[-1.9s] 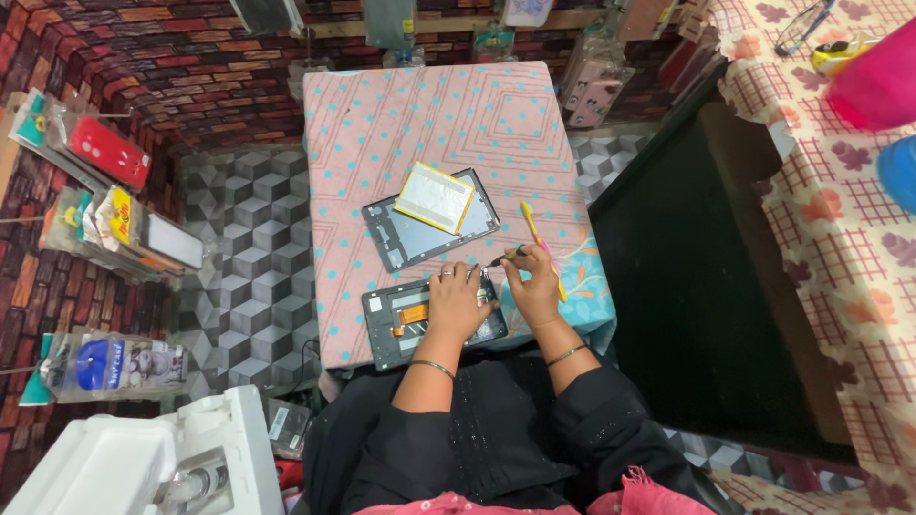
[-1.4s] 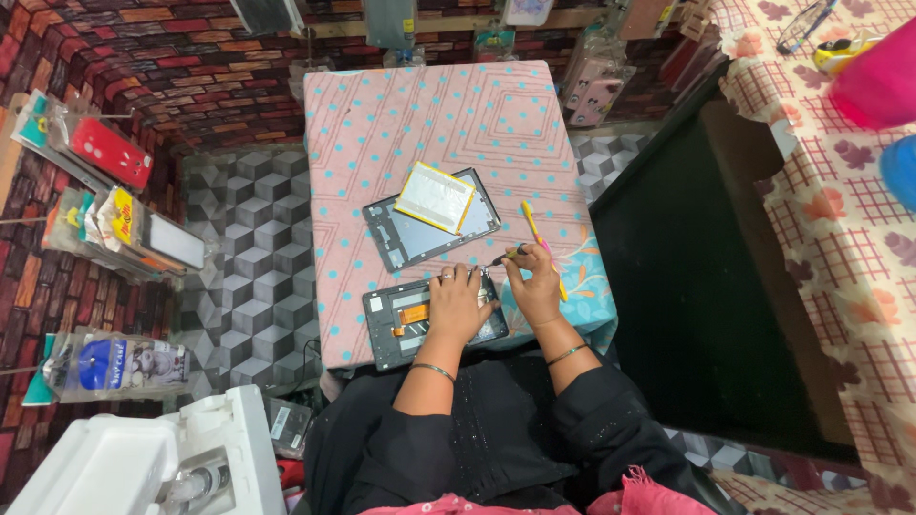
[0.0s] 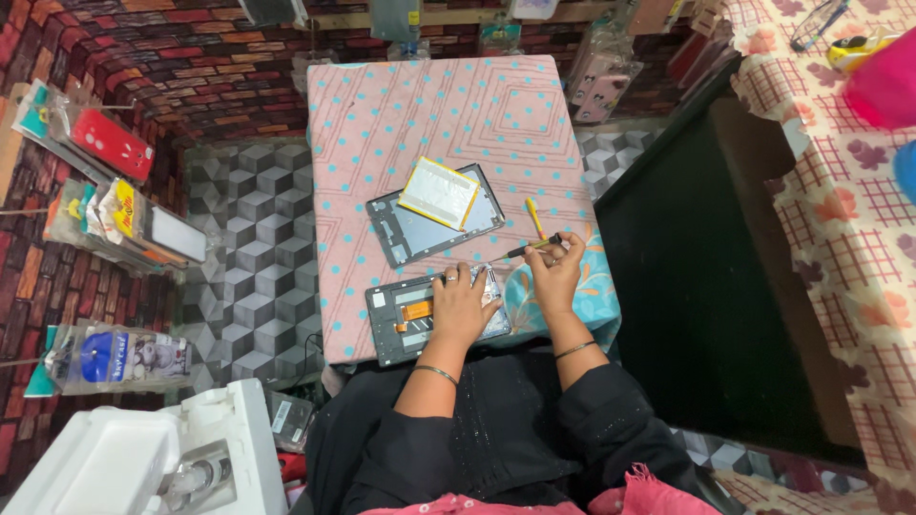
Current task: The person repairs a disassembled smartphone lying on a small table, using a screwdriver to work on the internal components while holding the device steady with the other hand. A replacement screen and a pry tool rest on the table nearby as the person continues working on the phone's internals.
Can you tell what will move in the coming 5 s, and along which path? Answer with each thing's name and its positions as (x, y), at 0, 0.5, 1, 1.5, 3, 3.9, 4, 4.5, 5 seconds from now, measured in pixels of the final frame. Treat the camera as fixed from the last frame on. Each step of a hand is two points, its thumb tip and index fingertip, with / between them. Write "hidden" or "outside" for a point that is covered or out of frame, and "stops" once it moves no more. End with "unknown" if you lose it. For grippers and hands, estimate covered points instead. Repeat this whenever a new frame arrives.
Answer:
left hand: (499, 302)/(482, 267) (499, 301)/(482, 268) (499, 301)/(482, 267) (499, 302)/(471, 265) (436, 359)/(433, 270) (438, 351)/(437, 278) (438, 352)/(434, 275) (474, 340)/(453, 272) (502, 318)/(479, 271)
right hand: (527, 248)/(559, 232) (524, 251)/(553, 230) (523, 252)/(551, 230) (524, 252)/(553, 230) (539, 246)/(572, 228) (543, 244)/(575, 226) (544, 244)/(577, 225) (534, 245)/(564, 227) (526, 247)/(552, 231)

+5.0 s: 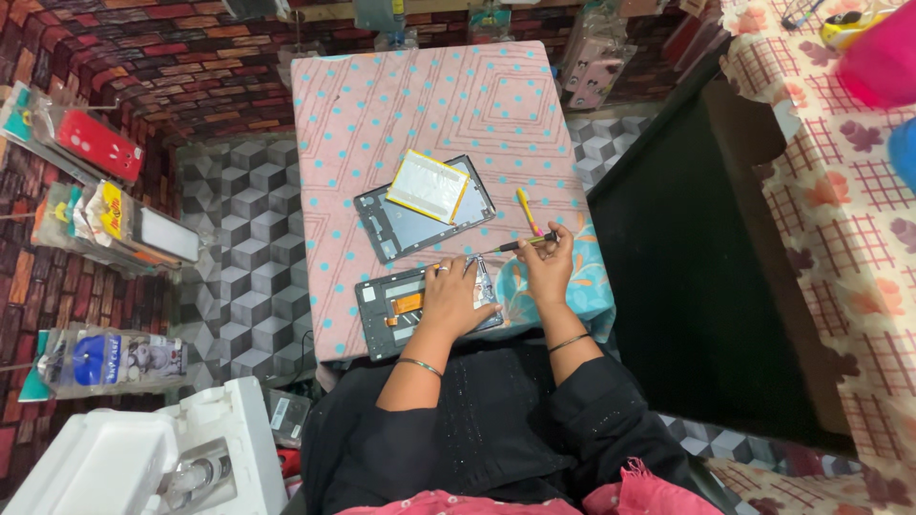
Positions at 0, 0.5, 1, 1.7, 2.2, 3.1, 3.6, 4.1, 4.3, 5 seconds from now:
black and yellow screwdriver: (520, 245) (516, 246) (515, 246) (508, 248) (499, 244) stops
right hand: (521, 238)/(548, 221) (517, 240)/(543, 223) (516, 242)/(542, 225) (506, 248)/(528, 224) (499, 249)/(522, 230) (493, 248)/(513, 227) stops

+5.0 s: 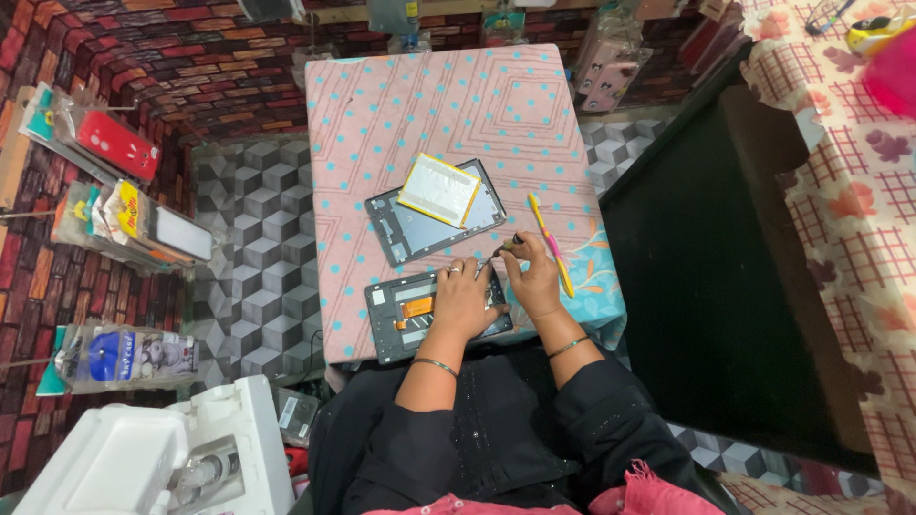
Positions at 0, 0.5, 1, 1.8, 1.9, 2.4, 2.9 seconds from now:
black and yellow screwdriver: (502, 249) (504, 248) (508, 246) (532, 244) stops
right hand: (503, 253)/(521, 233) (505, 252)/(527, 231) (508, 251)/(531, 231) (532, 242)/(565, 221) stops

